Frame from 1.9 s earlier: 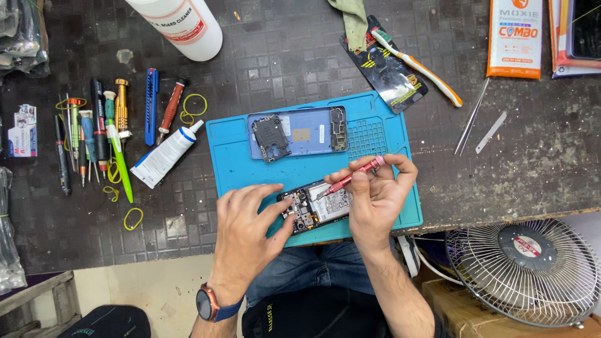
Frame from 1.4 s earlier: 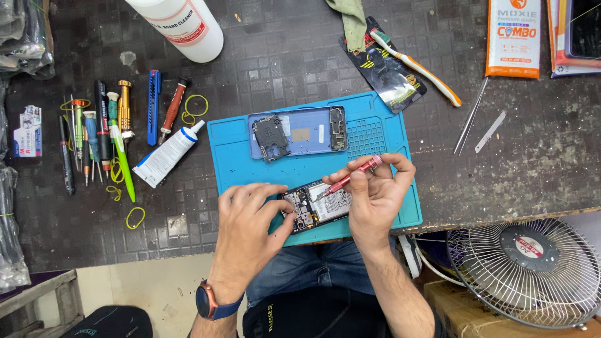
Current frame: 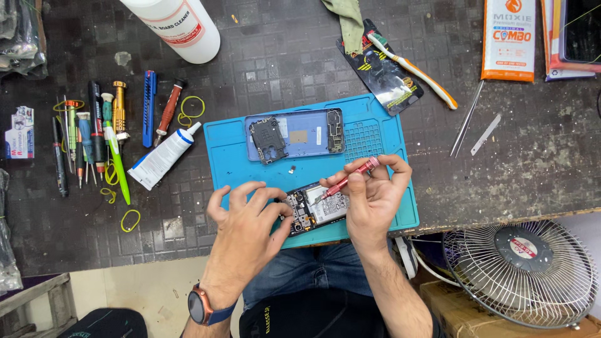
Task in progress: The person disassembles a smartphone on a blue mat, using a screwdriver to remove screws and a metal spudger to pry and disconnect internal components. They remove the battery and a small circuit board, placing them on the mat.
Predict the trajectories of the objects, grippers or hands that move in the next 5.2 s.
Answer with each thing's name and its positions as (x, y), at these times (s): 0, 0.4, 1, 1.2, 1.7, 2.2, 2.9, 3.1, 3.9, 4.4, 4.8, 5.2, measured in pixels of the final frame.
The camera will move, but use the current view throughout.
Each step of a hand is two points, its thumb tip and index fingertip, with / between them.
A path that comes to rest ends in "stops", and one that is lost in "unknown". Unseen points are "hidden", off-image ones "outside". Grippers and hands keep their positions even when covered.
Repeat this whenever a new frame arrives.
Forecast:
tiny camera module: (292, 170) (292, 170) (292, 170) (292, 170) (292, 170) (292, 170) (292, 170) (292, 170) (294, 172) (293, 172) (292, 161) (297, 118)
small camera module with flex strip: hidden (284, 180) (300, 165) stops
square camera module: hidden hidden hidden hidden (297, 208) (292, 194) (301, 131) stops
left hand: (289, 220)/(285, 218) (282, 185)/(280, 181) (300, 215)/(296, 206) (299, 215)/(296, 209) (300, 212)/(295, 213) (292, 200)/(286, 199) (296, 182)/(287, 175) (296, 181)/(287, 170) (300, 175)/(291, 173) (300, 177)/(291, 174) (296, 164)/(287, 163) (304, 168)/(295, 164)

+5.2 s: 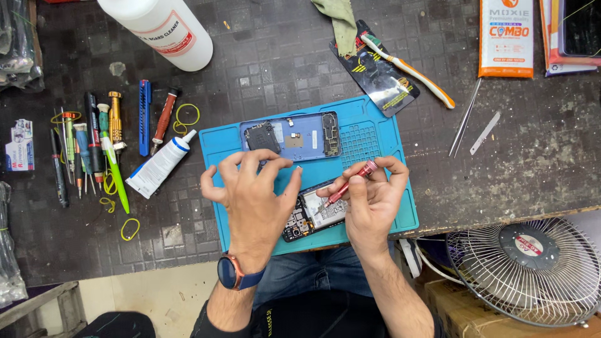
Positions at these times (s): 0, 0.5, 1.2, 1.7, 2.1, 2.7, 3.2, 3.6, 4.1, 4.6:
pink screwdriver: (347, 187) (346, 187) (347, 186) (350, 185) (349, 188) (349, 188) (349, 187) (380, 200) (366, 207) (341, 205)
small camera module with flex strip: (298, 168) (297, 169) (291, 150) (308, 152) stops
left hand: (298, 173)/(289, 170) (297, 177)/(291, 176) (290, 159)/(283, 152) (292, 211)/(279, 195) (308, 249)/(294, 217) (307, 234)/(300, 228) (309, 233)/(304, 224) (309, 230)/(303, 224) (311, 229)/(299, 228) (312, 234)/(301, 229)
right hand: (355, 175)/(372, 161) (355, 175)/(372, 160) (355, 175)/(373, 160) (358, 174)/(374, 160) (358, 175)/(375, 161) (358, 175)/(375, 161) (358, 174)/(374, 160) (398, 194)/(421, 182) (333, 226)/(362, 176) (333, 229)/(327, 182)

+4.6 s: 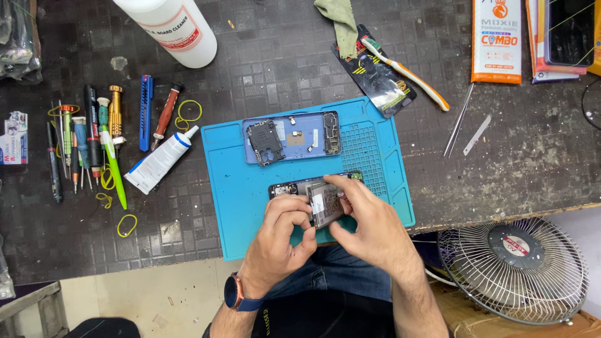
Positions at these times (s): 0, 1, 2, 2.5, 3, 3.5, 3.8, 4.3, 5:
pink screwdriver: (344, 200) (313, 120) hidden hidden (291, 221) (296, 245) (299, 258) (303, 278) (306, 208)
silver phone battery: (327, 203) (302, 132) stops
opened smartphone body: (316, 198) (286, 199) stops
left hand: (316, 227)/(306, 223) (272, 204)/(265, 203) (269, 205)/(263, 204) (270, 205)/(264, 204) (270, 205)/(263, 204) (285, 266)/(278, 265) (283, 271)/(276, 269) (282, 266)/(276, 264) (260, 222)/(253, 222)
right hand: (335, 224)/(330, 177) (308, 154)/(311, 113) (293, 228)/(291, 208) (292, 228)/(291, 213) (289, 225)/(285, 203) (305, 290)/(299, 273) (306, 292)/(302, 275) (303, 286)/(304, 276) (296, 211)/(300, 204)

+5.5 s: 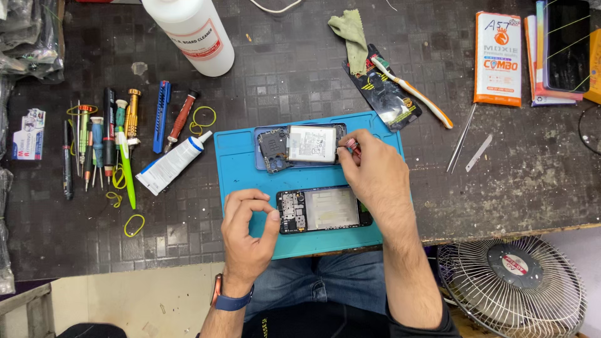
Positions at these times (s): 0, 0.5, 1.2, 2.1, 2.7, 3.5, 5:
pink screwdriver: (353, 147) (296, 227) (293, 227) (383, 122) (356, 116) stops
metal tweezers: (461, 138) (461, 138) (461, 138) (461, 138) (461, 138) (490, 133) (332, 198)
left hand: (276, 212)/(269, 212) (276, 210)/(269, 208) (277, 210)/(270, 209) (278, 209)/(271, 209) (278, 207)/(272, 207) (278, 206)/(271, 206) (277, 207)/(279, 200)
right hand: (340, 150)/(346, 146) (293, 233)/(293, 218) (293, 233)/(298, 224) (386, 134)/(389, 98) (461, 144)/(488, 135) (480, 161)/(488, 158) (328, 208)/(329, 201)

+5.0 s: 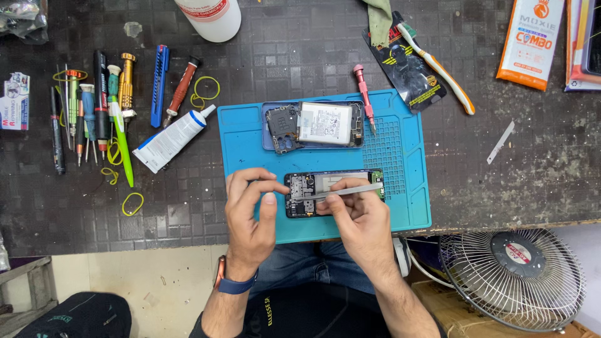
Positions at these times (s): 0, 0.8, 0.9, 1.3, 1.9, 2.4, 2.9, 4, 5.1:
left hand: (279, 196)/(281, 188) (297, 198)/(291, 196) (293, 196)/(288, 195) (269, 191)/(269, 198) (273, 191)/(270, 199) (277, 190)/(276, 196) stops
right hand: (333, 197)/(333, 190) (345, 192)/(343, 188) (344, 193)/(343, 188) (328, 201)/(330, 195) (331, 197)/(330, 191) (333, 193)/(330, 189) (333, 193)/(329, 188) (324, 201)/(325, 193) (325, 196)/(325, 191)

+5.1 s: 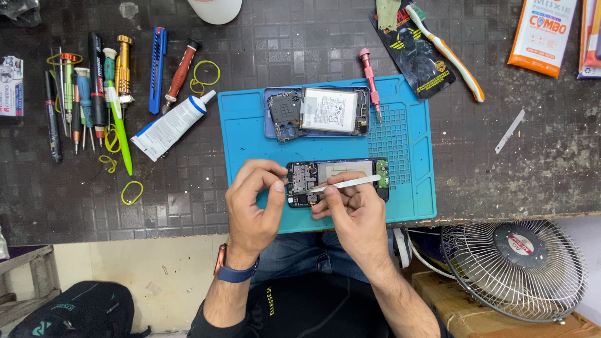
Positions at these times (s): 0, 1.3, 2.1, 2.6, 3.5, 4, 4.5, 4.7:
metal tweezers: (338, 185) (335, 185) (424, 132) (418, 134) (419, 132) (417, 127) (416, 130) (424, 136)
left hand: (280, 180)/(279, 188) (281, 180)/(279, 186) (283, 181)/(279, 186) (282, 215)/(278, 192) (280, 211)/(273, 202) (327, 152)/(323, 143) (344, 123)/(344, 116) (335, 128)/(334, 122)
right hand: (328, 188)/(328, 183) (325, 189)/(327, 182) (412, 127)/(420, 124) (408, 132)/(416, 127) (408, 130)/(415, 124) (411, 126)/(417, 121) (408, 129)/(414, 123) (418, 133)/(422, 128)

